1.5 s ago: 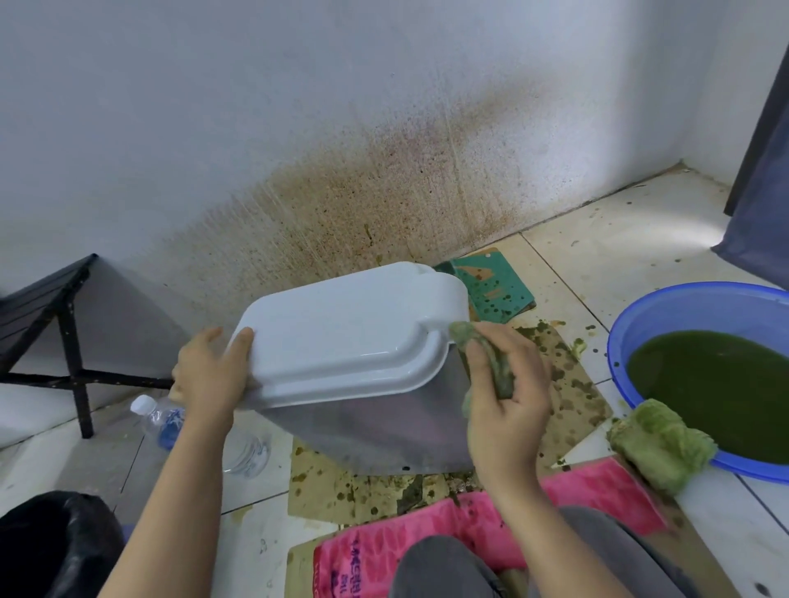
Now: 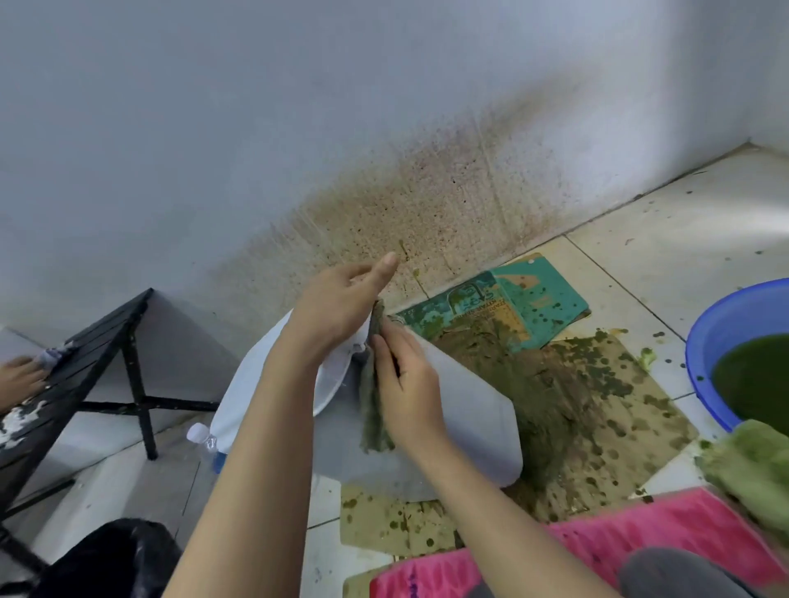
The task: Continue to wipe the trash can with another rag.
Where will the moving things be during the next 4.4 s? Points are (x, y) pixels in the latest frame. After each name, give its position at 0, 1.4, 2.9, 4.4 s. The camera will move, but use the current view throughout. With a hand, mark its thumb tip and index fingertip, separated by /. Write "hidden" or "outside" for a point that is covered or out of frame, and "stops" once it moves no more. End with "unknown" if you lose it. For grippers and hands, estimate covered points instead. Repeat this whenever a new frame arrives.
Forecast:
grey trash can with white lid: (364, 407) (328, 410) (348, 418) (394, 417)
small green checked rag: (372, 388) (292, 391) (326, 398) (492, 421)
left hand: (396, 253)/(382, 264) (246, 299)/(257, 323) (250, 318)/(260, 321) (302, 373)/(303, 382)
right hand: (380, 336)/(369, 313) (293, 418)/(278, 393) (332, 391)/(327, 357) (438, 313)/(426, 359)

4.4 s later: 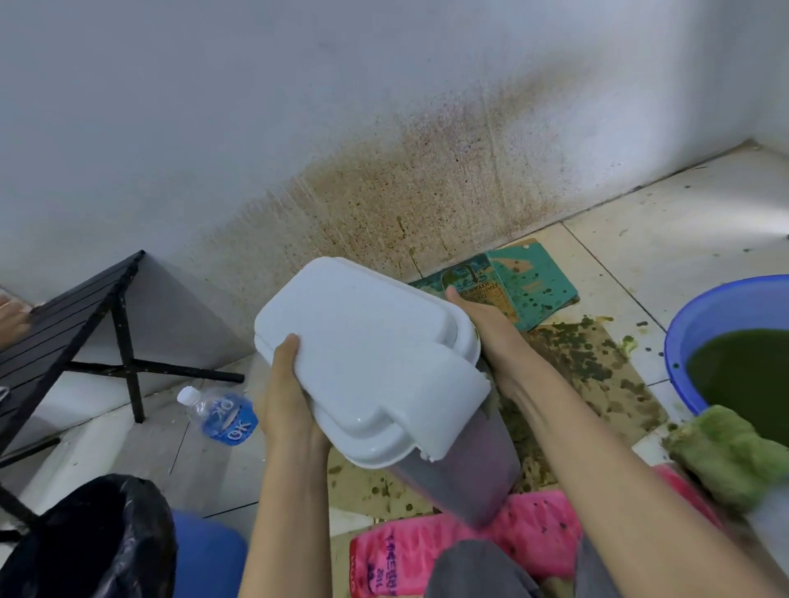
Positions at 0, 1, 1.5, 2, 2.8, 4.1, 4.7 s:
grey trash can with white lid: (394, 382) (412, 320) (418, 315) (422, 316) (398, 311) (400, 322) (397, 321)
small green checked rag: (488, 392) (460, 327) (477, 405) (453, 376) (441, 349) (435, 331) (445, 332)
left hand: (308, 335)/(309, 344) (389, 253)/(370, 253) (391, 259)/(372, 252) (394, 258)/(379, 253) (394, 258)/(382, 279) (378, 262)/(385, 284) (371, 261)/(378, 288)
right hand: (445, 286)/(429, 330) (460, 334)/(473, 314) (497, 394)/(495, 386) (468, 368)/(477, 340) (449, 363)/(429, 337) (414, 320)/(410, 319) (431, 327)/(423, 318)

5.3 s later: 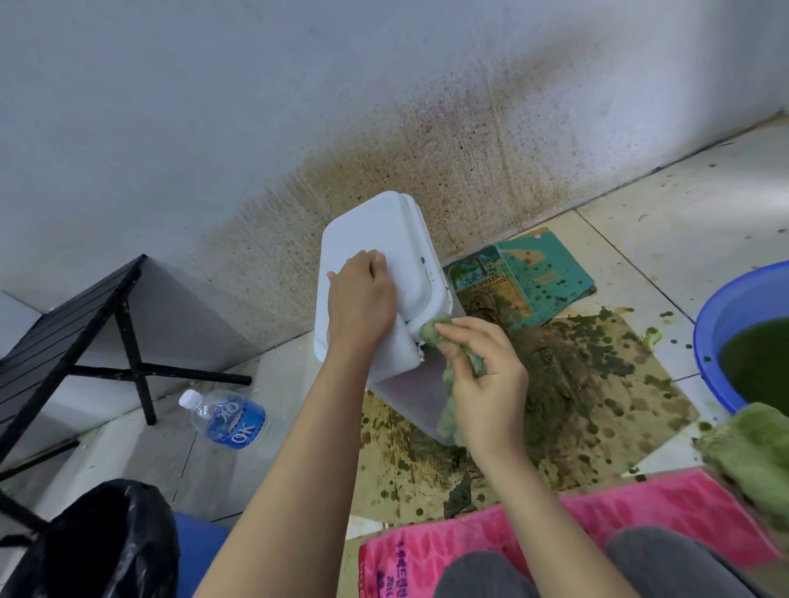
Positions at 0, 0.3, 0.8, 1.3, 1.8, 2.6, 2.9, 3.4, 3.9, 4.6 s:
grey trash can with white lid: (394, 318) (392, 315) (396, 318) (394, 315) (392, 317) (382, 366) (391, 360) (396, 351) (394, 358) (392, 369)
small green checked rag: (451, 364) (433, 343) (451, 352) (457, 339) (461, 334) (430, 402) (430, 366) (436, 380) (438, 330) (380, 240)
left hand: (367, 255)/(373, 284) (370, 253)/(377, 284) (392, 251)/(387, 283) (385, 250)/(401, 263) (310, 302)/(333, 307) (292, 331)/(303, 350) (339, 299)/(333, 288) (338, 296)/(330, 280) (344, 301)/(336, 284) (348, 288)/(345, 269)
right hand: (451, 344)/(439, 326) (463, 355)/(429, 349) (437, 324)/(435, 312) (459, 288)/(452, 280) (441, 270)/(436, 281) (413, 393)/(404, 379) (407, 349)/(402, 343) (404, 362)/(406, 357) (419, 318)/(420, 315) (376, 236)/(379, 218)

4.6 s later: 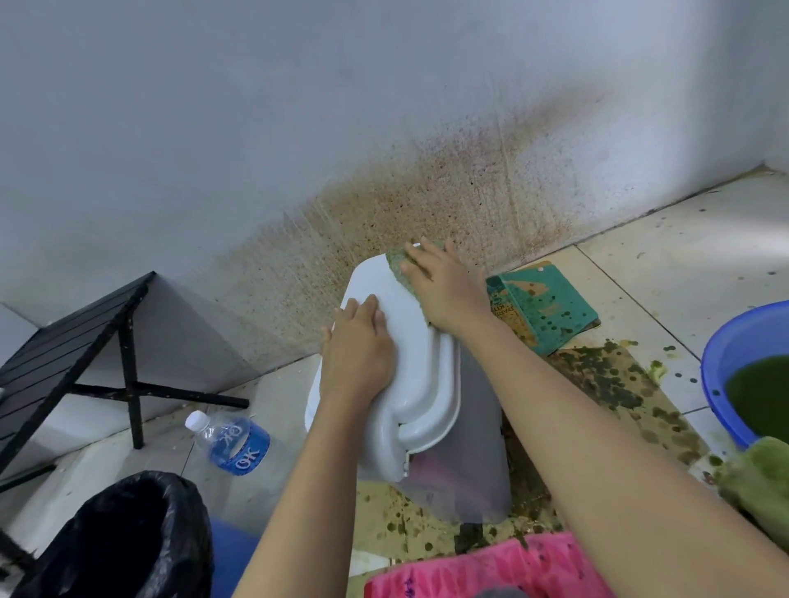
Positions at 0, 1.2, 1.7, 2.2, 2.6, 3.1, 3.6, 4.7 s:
grey trash can with white lid: (413, 392) (383, 382) (372, 388) (370, 392) (361, 389) (360, 392) (349, 392) (343, 395)
small green checked rag: (404, 265) (398, 390) (434, 399) (360, 384) (462, 432) (454, 428) (450, 403) (451, 357)
left hand: (374, 310)/(368, 292) (334, 299)/(326, 287) (315, 304)/(314, 310) (331, 319)/(301, 313) (314, 322)/(273, 323) (303, 328)/(285, 300) (291, 327)/(273, 308) (287, 332)/(272, 317)
right hand: (403, 262)/(404, 244) (391, 406)/(399, 371) (432, 407)/(443, 382) (347, 410)/(340, 377) (459, 456)/(461, 421) (453, 459)/(453, 417) (452, 422)/(450, 391) (469, 376)/(453, 342)

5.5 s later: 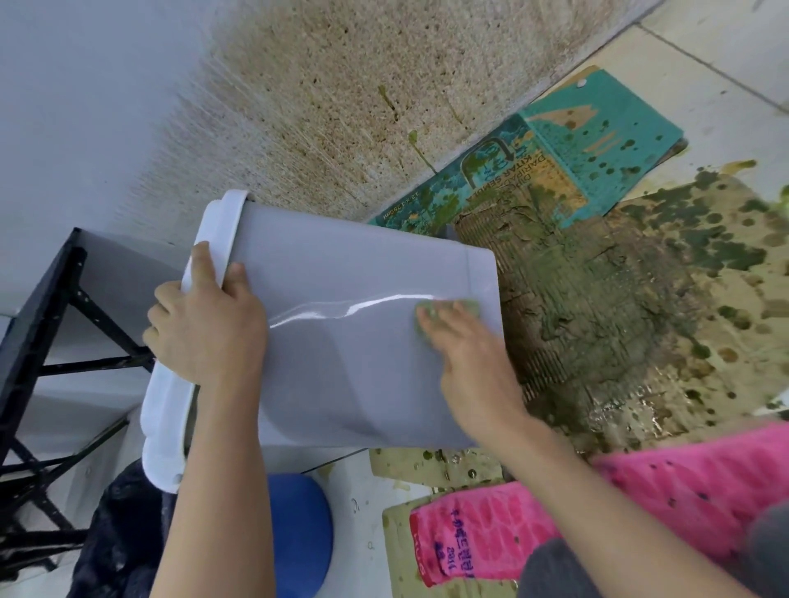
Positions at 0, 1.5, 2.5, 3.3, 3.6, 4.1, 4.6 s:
grey trash can with white lid: (333, 333) (384, 322) (369, 316) (378, 328) stops
small green checked rag: (446, 311) (572, 383) (299, 194) (329, 511) (393, 479) (391, 489) (372, 471)
left hand: (234, 268)/(202, 249) (347, 218)/(368, 152) (249, 261)/(256, 220) (243, 287)/(255, 250) (240, 290)/(248, 256) stops
right hand: (461, 353)/(423, 303) (601, 305)/(607, 259) (271, 255)/(263, 242) (308, 511)/(259, 442) (434, 478)/(350, 451) (408, 468)/(358, 466) (408, 468)/(354, 455)

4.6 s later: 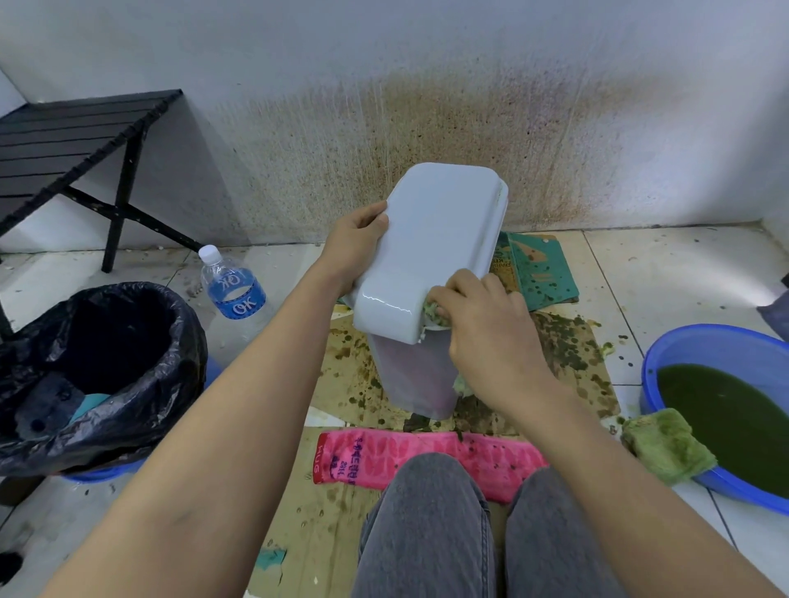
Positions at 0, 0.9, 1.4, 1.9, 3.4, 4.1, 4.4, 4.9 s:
grey trash can with white lid: (428, 281) (431, 274) (430, 254) (445, 260) (418, 264) (430, 254) stops
small green checked rag: (440, 316) (507, 214) (523, 227) (551, 296) (518, 178) (481, 191) (454, 194) (471, 197)
left hand: (384, 219)/(384, 207) (372, 237)/(368, 231) (351, 224)/(367, 228) (388, 181)/(395, 200) (411, 164)/(409, 178) (414, 159)/(402, 194) (417, 162)/(406, 199) (408, 167)/(404, 200)
right hand: (459, 319)/(435, 307) (502, 164)/(527, 181) (525, 166)/(521, 182) (579, 243)/(580, 250) (489, 195)/(488, 172) (457, 213)/(446, 197) (440, 209)/(435, 198) (456, 218)/(455, 193)

